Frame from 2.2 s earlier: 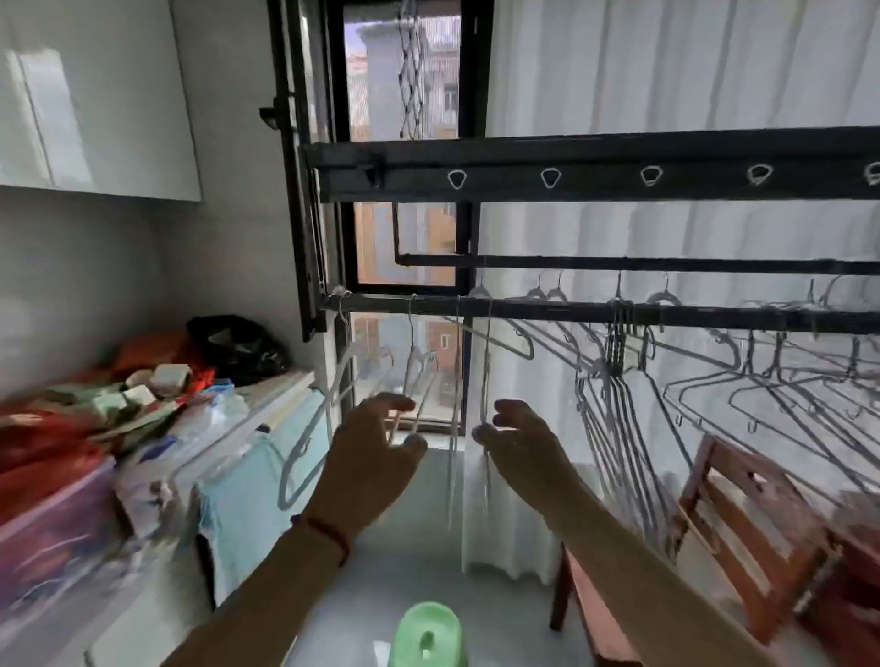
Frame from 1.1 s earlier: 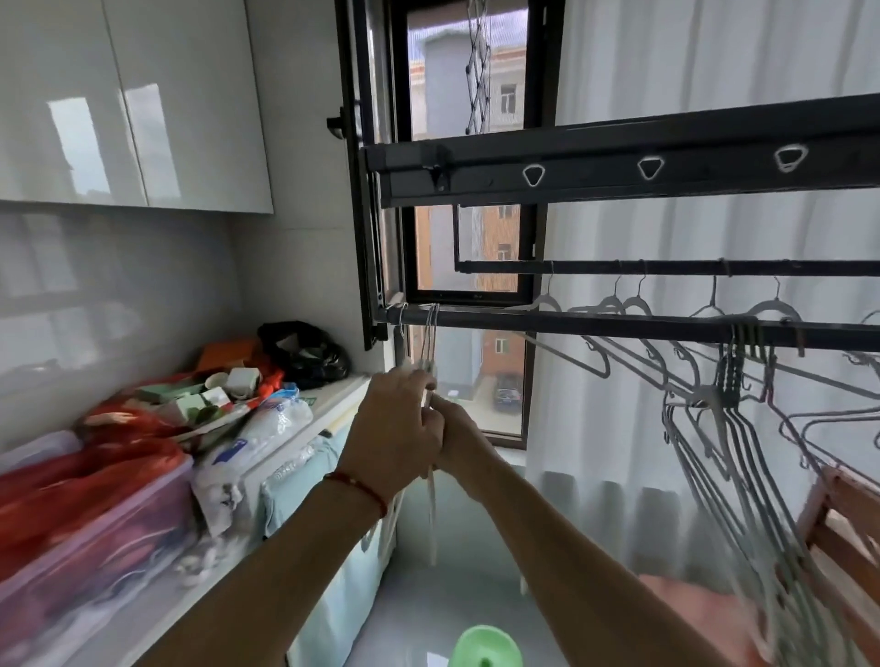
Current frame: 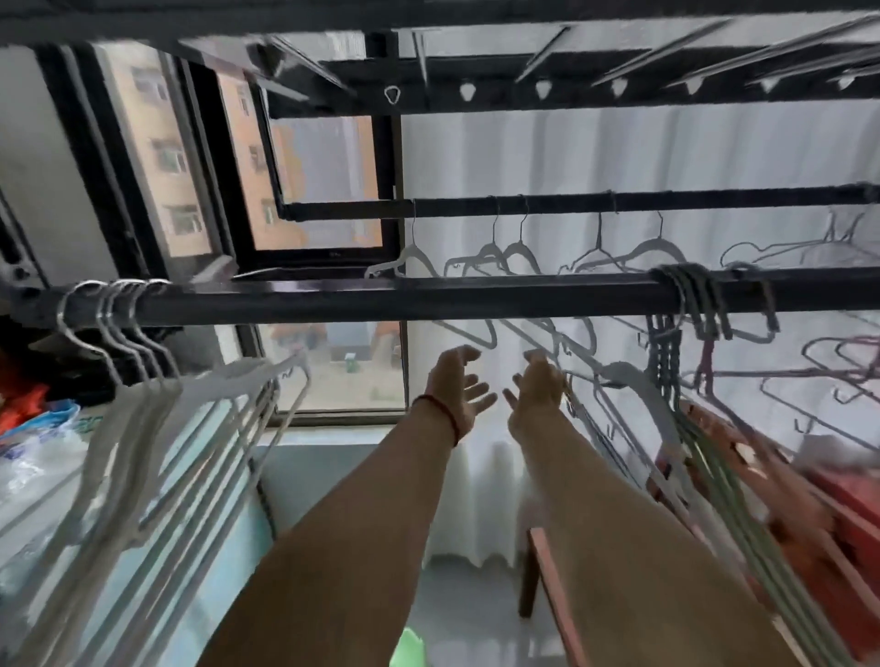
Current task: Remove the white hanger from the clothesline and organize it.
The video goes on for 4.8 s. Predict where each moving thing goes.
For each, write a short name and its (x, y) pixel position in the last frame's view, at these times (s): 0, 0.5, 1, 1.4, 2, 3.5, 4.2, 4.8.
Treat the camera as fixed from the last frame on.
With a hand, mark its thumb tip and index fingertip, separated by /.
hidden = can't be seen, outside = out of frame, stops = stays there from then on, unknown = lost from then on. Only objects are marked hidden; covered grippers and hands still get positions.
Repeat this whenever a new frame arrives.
white hanger: (433, 296) (433, 296) (413, 279) (408, 344) (351, 570) (337, 643) (286, 528) (256, 518)
white hanger: (502, 296) (502, 296) (468, 284) (446, 318) (360, 578) outside (290, 545) (338, 519)
left hand: (482, 357)/(485, 360) (464, 350)/(471, 341) (403, 357)/(424, 343) (413, 409)/(422, 398) outside outside outside/(288, 660) outside
right hand: (525, 354)/(534, 357) (543, 322)/(526, 326) (494, 344)/(487, 335) (460, 394)/(451, 374) outside outside (262, 519)/(232, 564) (319, 498)/(311, 514)

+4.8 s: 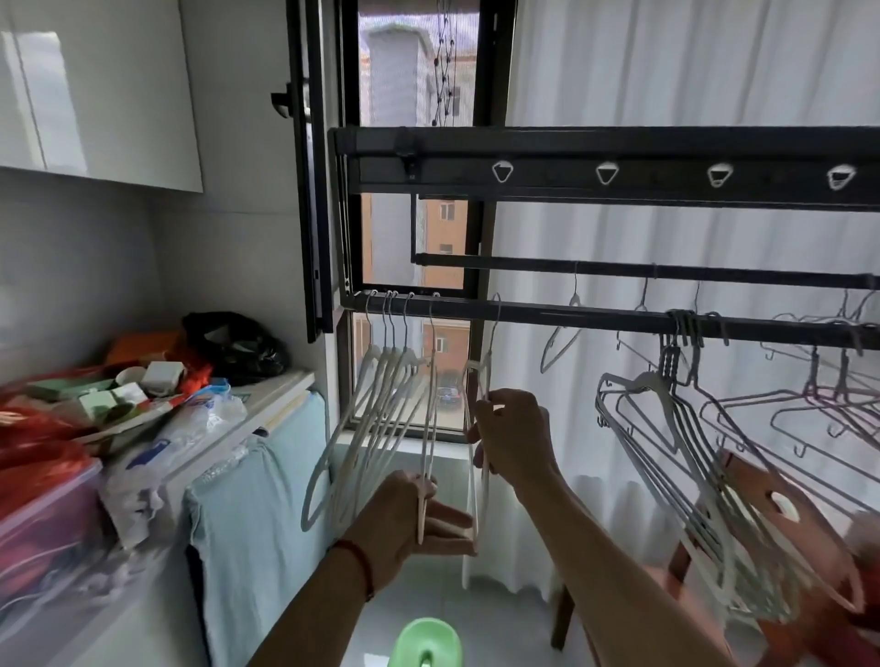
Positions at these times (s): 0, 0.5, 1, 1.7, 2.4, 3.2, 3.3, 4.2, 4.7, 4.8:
white hanger: (562, 334) (562, 334) (562, 334) (574, 324) (560, 392) (558, 478) (543, 464) (513, 413) (523, 430) (518, 438)
white hanger: (674, 461) (674, 461) (674, 461) (674, 461) (674, 461) (674, 461) (674, 461) (653, 455) (582, 443) (551, 441)
left hand: (433, 488)/(444, 488) (396, 427)/(406, 424) (542, 415)/(555, 405) (529, 397)/(538, 395) (535, 432)/(534, 424) (568, 453)/(559, 431) (549, 429)/(540, 420) (531, 413)/(529, 375) (543, 413)/(526, 361) (530, 418)/(515, 361)
right hand: (485, 402)/(477, 413) (521, 411)/(510, 432) (547, 381)/(546, 395) (569, 350)/(567, 355) (551, 433)/(546, 463) (614, 526)/(574, 532) (618, 504)/(626, 474) (692, 442)/(694, 408) (598, 420)/(608, 410) (556, 420)/(566, 407)

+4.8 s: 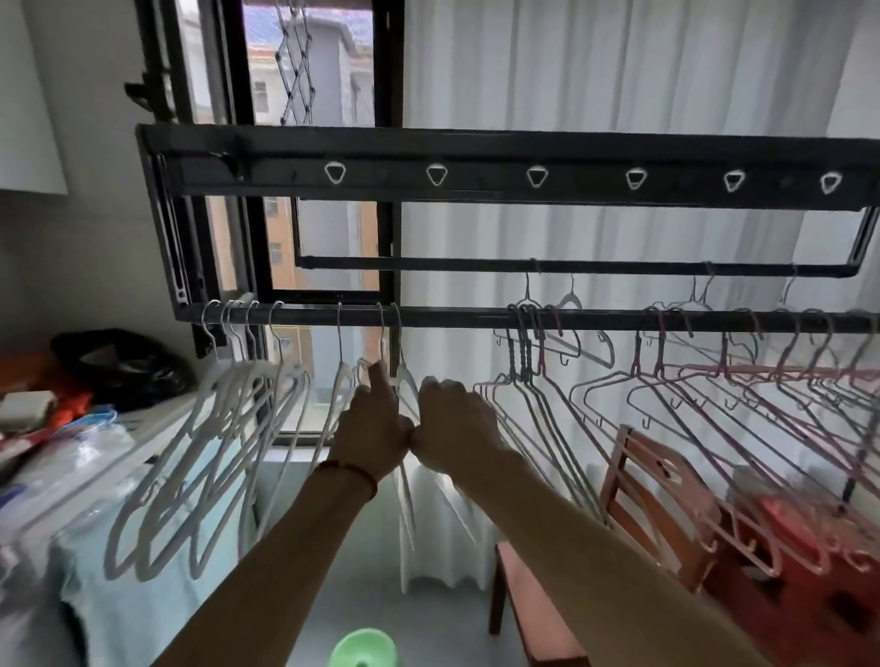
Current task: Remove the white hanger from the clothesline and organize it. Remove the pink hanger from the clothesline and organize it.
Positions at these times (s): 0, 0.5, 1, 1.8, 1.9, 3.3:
white hanger: (395, 440) (353, 443) stops
white hanger: (424, 440) (367, 445) stops
bunch of green hangers: (547, 433) (547, 433) (600, 456) (715, 453) (697, 454) (572, 436)
small bunch of pink hangers: (571, 426) (581, 438) (593, 451) (676, 459) (662, 461) (556, 460)
left hand: (400, 419)/(384, 363) (419, 397)/(418, 367) (602, 400)/(578, 408) (718, 401)/(679, 392) (708, 393)/(667, 394) (604, 403)/(577, 376)
right hand: (419, 420)/(428, 406) (475, 413)/(507, 371) (585, 433)/(580, 431) (714, 427)/(710, 407) (698, 429)/(688, 403) (562, 326)/(559, 345)

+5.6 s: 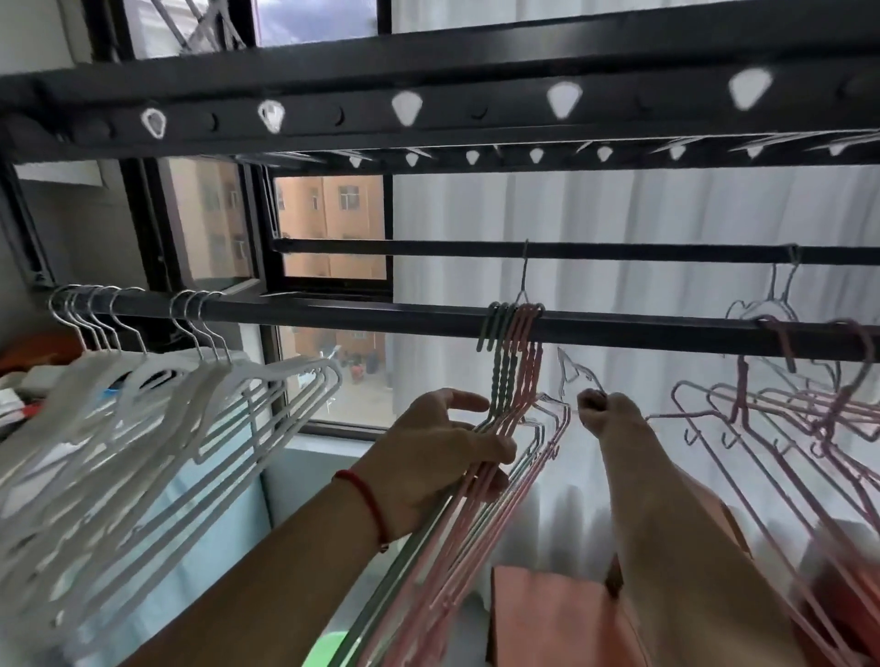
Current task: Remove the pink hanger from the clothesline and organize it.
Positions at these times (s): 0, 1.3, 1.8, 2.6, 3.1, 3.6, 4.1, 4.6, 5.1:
bunch of green hangers: (461, 488) (453, 503) (453, 503) (453, 503) (453, 503) (453, 503) (453, 503) (454, 526) (452, 513)
small bunch of pink hangers: (488, 495) (496, 501) (496, 501) (496, 501) (496, 501) (496, 501) (496, 501) (516, 520) (595, 459)
white hanger: (584, 385) outside outside (214, 483) (216, 473) stops
left hand: (513, 455)/(492, 410) outside (89, 639)/outside (216, 411)/(222, 410) (241, 405)/(278, 411) outside (464, 571)/(425, 502) (448, 560)/(463, 532) (450, 523)/(461, 495)
right hand: (606, 419)/(605, 408) outside outside (155, 467)/(192, 472) (256, 481)/(188, 469) outside outside (483, 510)/(471, 528) (605, 419)/(562, 439)

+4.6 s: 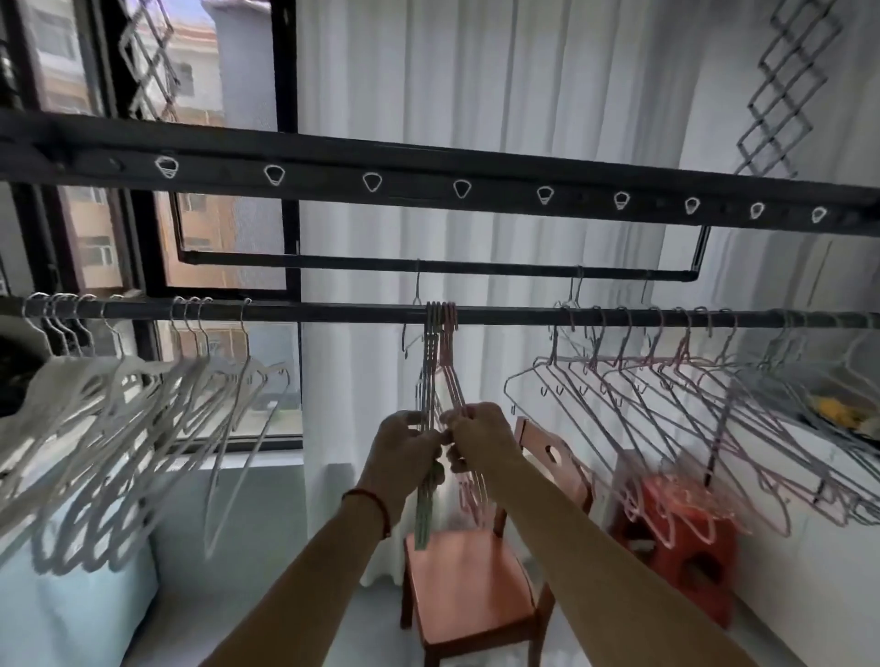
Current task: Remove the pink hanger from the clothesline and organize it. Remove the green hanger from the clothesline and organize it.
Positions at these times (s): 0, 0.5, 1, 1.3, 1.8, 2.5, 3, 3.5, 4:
small bunch of pink hangers: (459, 426) (496, 388) (479, 489) (511, 582) outside (303, 514) (315, 425) (316, 468) (307, 454)
left hand: (434, 440)/(437, 429) (428, 426)/(431, 413) (447, 443)/(424, 406) (383, 554)/(391, 549) outside (324, 438)/(333, 461) (331, 366)/(341, 377) (400, 383)/(370, 332) (614, 406)/(608, 417)
right hand: (445, 418)/(438, 430) (502, 361)/(481, 376) (492, 474)/(474, 474) (512, 557)/(499, 575) outside (463, 521)/(450, 515) (479, 446)/(466, 439) (567, 408)/(586, 379) (617, 415)/(626, 403)

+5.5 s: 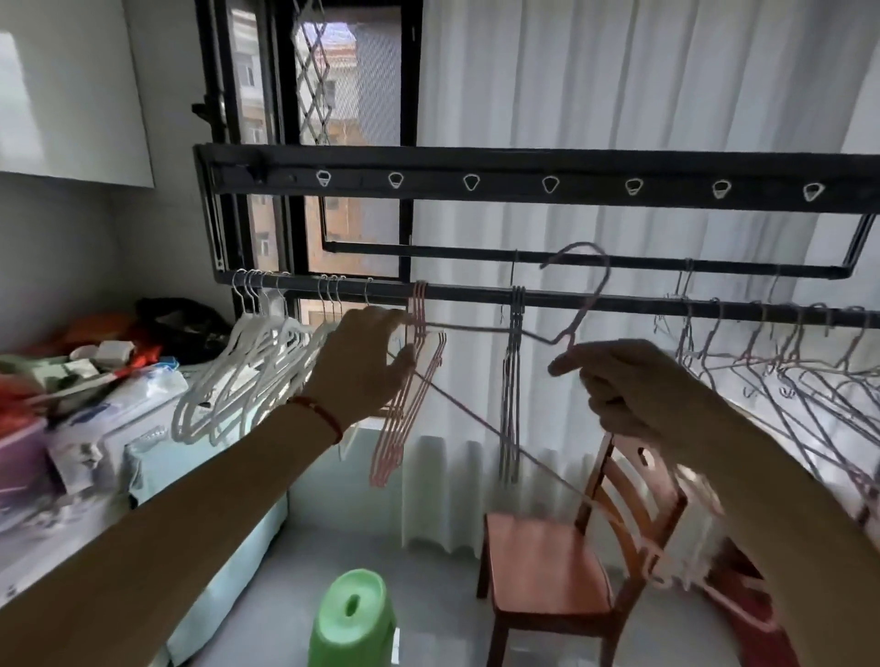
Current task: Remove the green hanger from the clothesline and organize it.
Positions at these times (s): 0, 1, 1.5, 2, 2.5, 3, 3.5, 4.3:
small bunch of pink hangers: (408, 399) (408, 399) (414, 401) (427, 391) stops
pink hanger: (564, 433) (450, 383) (448, 384) (458, 392) stops
bunch of pink hangers: (756, 406) (756, 406) (756, 406) (727, 410) (756, 402) (758, 423) (736, 392) (503, 488)
left hand: (412, 348)/(411, 325) (432, 368)/(454, 369) (435, 374)/(440, 379) (644, 384)/(639, 373) (769, 393)/(776, 405) (763, 398)/(762, 399) (743, 344)/(752, 375) (536, 429)/(543, 438)
right hand: (576, 352)/(555, 375) (449, 339)/(447, 359) (606, 362)/(601, 349) (695, 416)/(714, 406) (758, 401)/(813, 389) (761, 401)/(740, 408) (728, 353)/(716, 377) (667, 325)/(638, 349)

